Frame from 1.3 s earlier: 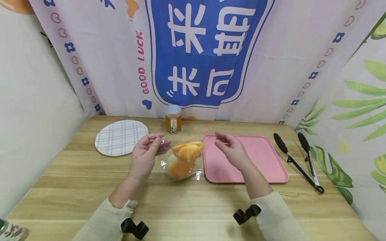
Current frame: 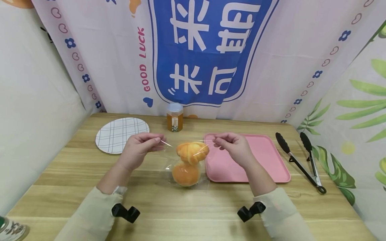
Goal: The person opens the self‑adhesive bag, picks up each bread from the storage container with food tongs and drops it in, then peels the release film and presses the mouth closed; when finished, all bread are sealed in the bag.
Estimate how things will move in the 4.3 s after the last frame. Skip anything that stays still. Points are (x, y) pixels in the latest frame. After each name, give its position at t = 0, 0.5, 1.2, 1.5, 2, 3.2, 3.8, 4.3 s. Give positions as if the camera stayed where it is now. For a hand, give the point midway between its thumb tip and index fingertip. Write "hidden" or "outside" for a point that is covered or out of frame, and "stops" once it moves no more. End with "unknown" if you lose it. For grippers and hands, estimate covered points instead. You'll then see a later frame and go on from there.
clear plastic bag of bread: (188, 163) (189, 164) (190, 166) (190, 166) (191, 165) (186, 169) (185, 167) (180, 165)
left hand: (157, 138) (157, 137) (155, 141) (160, 144) (162, 145) (172, 145) (164, 146) (156, 137)
right hand: (211, 139) (212, 140) (215, 145) (215, 146) (213, 144) (180, 146) (202, 150) (196, 141)

